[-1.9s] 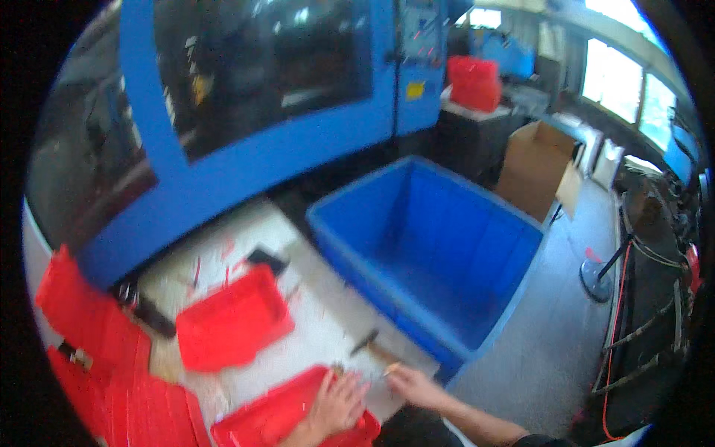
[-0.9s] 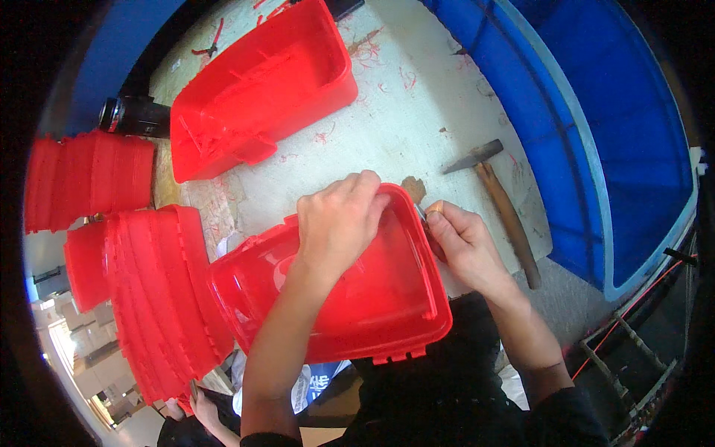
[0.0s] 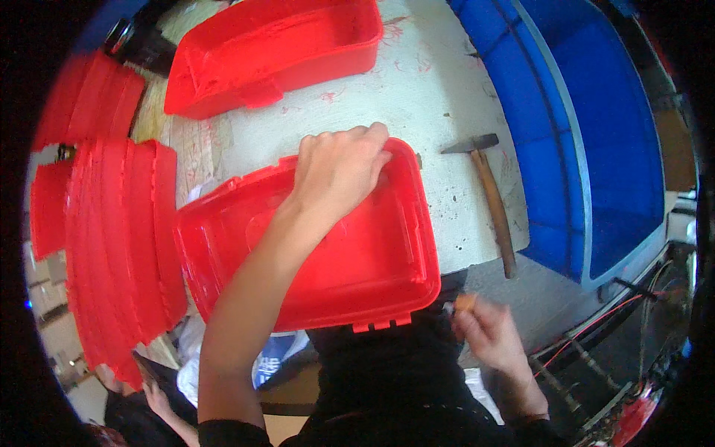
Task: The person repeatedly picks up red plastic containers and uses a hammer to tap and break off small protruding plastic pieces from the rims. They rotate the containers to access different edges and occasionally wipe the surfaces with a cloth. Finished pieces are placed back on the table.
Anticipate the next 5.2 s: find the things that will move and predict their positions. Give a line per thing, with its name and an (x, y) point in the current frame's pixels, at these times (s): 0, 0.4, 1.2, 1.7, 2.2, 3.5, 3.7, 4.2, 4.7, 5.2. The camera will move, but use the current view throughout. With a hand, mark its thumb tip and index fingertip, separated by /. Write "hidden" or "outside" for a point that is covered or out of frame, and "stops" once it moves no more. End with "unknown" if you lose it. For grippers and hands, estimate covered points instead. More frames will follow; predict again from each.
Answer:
red plastic toolbox lid: (313, 244) (308, 245) (312, 244) (311, 243) (309, 243) (314, 244) (314, 246) (314, 246) (313, 249) (292, 255)
yellow-handled trimming knife: (452, 311) (448, 184) (465, 242) (480, 242) (467, 203) (454, 210) (439, 208) (460, 257) (448, 216) (451, 247)
left hand: (382, 153)/(369, 147) (380, 147)/(384, 138) (378, 138)/(385, 131) (373, 139)/(377, 135) (370, 141)/(374, 137) (380, 150)/(366, 143) (381, 151)/(368, 144) (381, 149)/(372, 145) (378, 146)/(376, 141) (291, 135)/(278, 118)
right hand: (455, 312)/(452, 308) (451, 185)/(458, 191) (466, 246)/(475, 250) (465, 246)/(476, 243) (469, 204)/(466, 209) (445, 213)/(456, 214) (446, 213)/(448, 217) (471, 260)/(480, 268) (457, 225)/(464, 228) (485, 202)/(491, 199)

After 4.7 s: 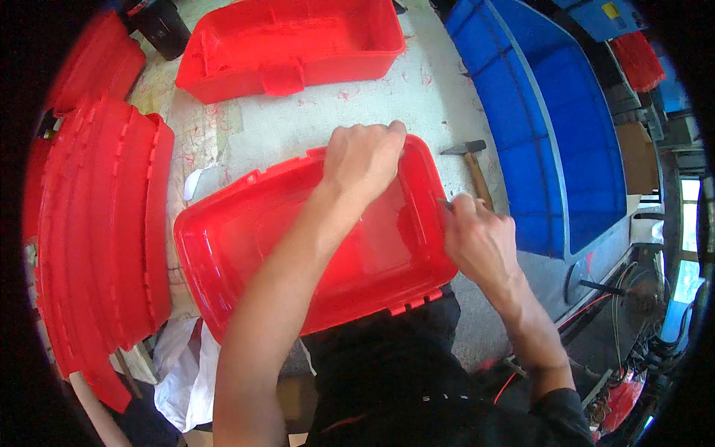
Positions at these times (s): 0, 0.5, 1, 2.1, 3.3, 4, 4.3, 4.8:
red plastic toolbox lid: (321, 240) (302, 244) (333, 207) (342, 224) (323, 235) (327, 240) (324, 235) (324, 224)
yellow-handled trimming knife: (449, 207) (453, 235) (457, 261) (439, 182) (455, 171) (477, 261) (464, 233) (474, 235)
left hand: (387, 144)/(384, 140) (302, 128)/(288, 112) (192, 226)/(176, 232) (381, 147)/(352, 138) (390, 139)/(370, 131) (392, 141)/(373, 136) (392, 143)/(372, 134) (378, 146)/(353, 135)
right hand: (458, 214)/(464, 217) (481, 194)/(484, 192) (458, 259)/(448, 261) (436, 176)/(432, 199) (460, 173)/(466, 181) (478, 262)/(488, 264) (458, 240)/(469, 230) (454, 240)/(463, 231)

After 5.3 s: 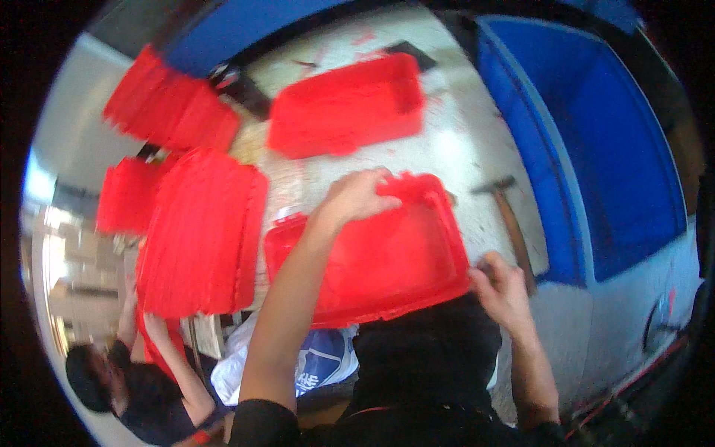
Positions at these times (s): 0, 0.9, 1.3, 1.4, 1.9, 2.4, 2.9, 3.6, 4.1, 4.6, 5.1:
red plastic toolbox lid: (369, 253) (408, 220) (363, 243) (363, 243) (363, 243) (363, 243) (365, 250) (386, 287) (376, 286) (381, 286) (379, 276)
red plastic carry handle: hidden hidden hidden hidden hidden (259, 376) (435, 249) (398, 268) (392, 266) (413, 269) (399, 257)
left hand: (393, 201)/(383, 184) (282, 358)/(286, 363) (288, 335)/(286, 337) (286, 332)/(284, 334) (294, 321)/(294, 320) (261, 377)/(256, 366) (318, 225)/(314, 217) (364, 185)/(355, 195) (366, 184)/(357, 195) (383, 193)/(370, 201) (375, 215)/(378, 186)
right hand: (478, 266)/(485, 264) (501, 189)/(494, 161) (458, 300)/(445, 289) (455, 306)/(441, 294) (415, 344)/(406, 336) (306, 380)/(284, 362) (414, 269)/(422, 257) (392, 263)/(393, 267) (387, 263)/(387, 257) (408, 264)/(412, 256) (393, 261)/(398, 250)

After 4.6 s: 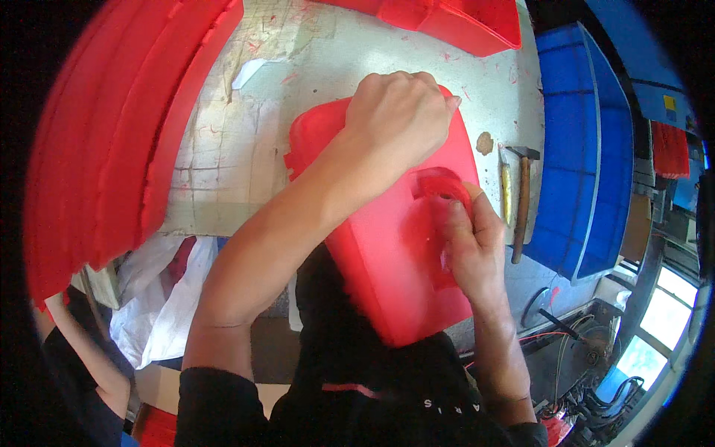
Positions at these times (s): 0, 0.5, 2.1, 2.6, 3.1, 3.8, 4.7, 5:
red plastic toolbox lid: (389, 218) (391, 205) (382, 211) (382, 195) (416, 224) (406, 266) (412, 239) (418, 239)
yellow-handled trimming knife: (506, 188) (506, 188) (506, 188) (506, 188) (517, 214) (534, 134) (459, 262) (457, 259)
red plastic carry handle: (452, 212) (447, 194) (414, 207) (440, 206) (460, 238) (395, 301) (454, 269) (467, 274)
left hand: (457, 105)/(417, 100) (426, 124)/(429, 86) (313, 259)/(328, 246) (303, 214)/(301, 183) (502, 181)/(498, 169) (363, 273)/(363, 236) (396, 331)/(378, 265) (417, 344)/(391, 274)
right hand: (453, 206)/(448, 194) (440, 198)/(442, 183) (450, 183)/(448, 163) (476, 195)/(475, 176) (502, 224)/(512, 216) (557, 152)/(532, 139) (485, 275)/(479, 277) (484, 274)/(485, 282)

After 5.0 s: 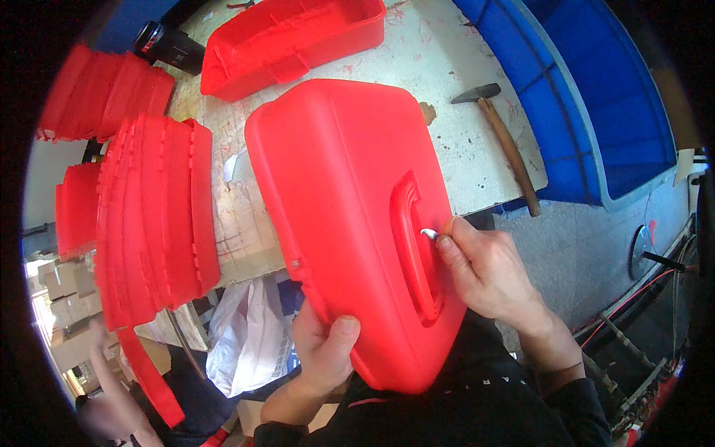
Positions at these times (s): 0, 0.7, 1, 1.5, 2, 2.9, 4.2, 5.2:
red plastic toolbox lid: (357, 232) (356, 230) (357, 231) (359, 231) hidden (545, 85) hidden hidden
yellow-handled trimming knife: (436, 237) (443, 256) (442, 248) (445, 217) (398, 154) (385, 100) stops
red plastic toolbox lid: hidden hidden hidden hidden hidden (107, 214) (339, 197) (318, 185)
small red plastic strips: hidden hidden hidden hidden hidden hidden (251, 54) (364, 167)
left hand: (343, 319)/(337, 267) (340, 325)/(331, 267) (344, 328)/(332, 269) (359, 322)/(350, 274) (72, 298)/(59, 281) (140, 287)/(136, 280) (249, 243)/(224, 225) (329, 196)/(352, 182)
right hand: (440, 241)/(455, 250) (452, 265)/(456, 267) (452, 258)/(459, 259) (441, 240)/(450, 218) (412, 172)/(411, 142) (519, 99)/(515, 78) (259, 56)/(256, 53) (371, 172)/(365, 150)

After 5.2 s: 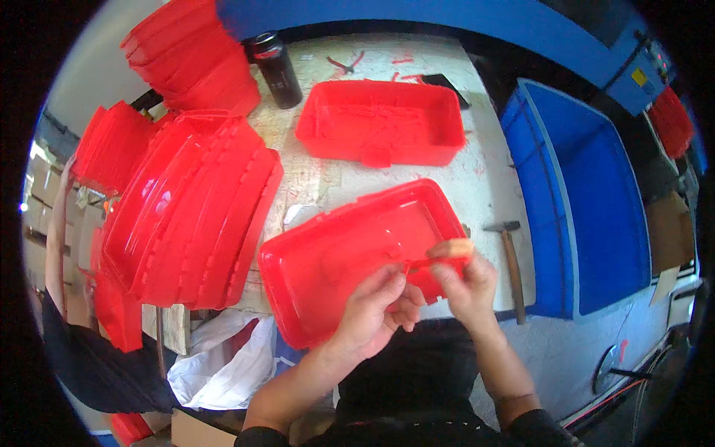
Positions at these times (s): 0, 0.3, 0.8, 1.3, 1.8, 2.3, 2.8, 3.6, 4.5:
red plastic toolbox lid: (363, 259) (363, 259) (373, 269) (376, 298) (385, 315) (393, 316) (414, 319) (416, 321) (423, 316)
small red plastic strips: (427, 264) (440, 337) (526, 312) (441, 397) (405, 226) (411, 225) (412, 236) hidden hidden
left hand: (395, 275)/(412, 270) (437, 305)/(460, 313) (430, 204)/(448, 187) (378, 206)/(372, 191) (388, 222)/(388, 213) (394, 231)/(392, 220) (399, 232)/(393, 225) (401, 233)/(396, 230) (400, 227)/(395, 224)
right hand: (431, 269)/(433, 253) (440, 357)/(442, 311) (546, 300)/(520, 285) (442, 407)/(445, 391) (424, 243)/(430, 239) (417, 234)/(428, 239) (415, 237)/(412, 255) (422, 232)/(417, 243) (422, 220)/(413, 230)

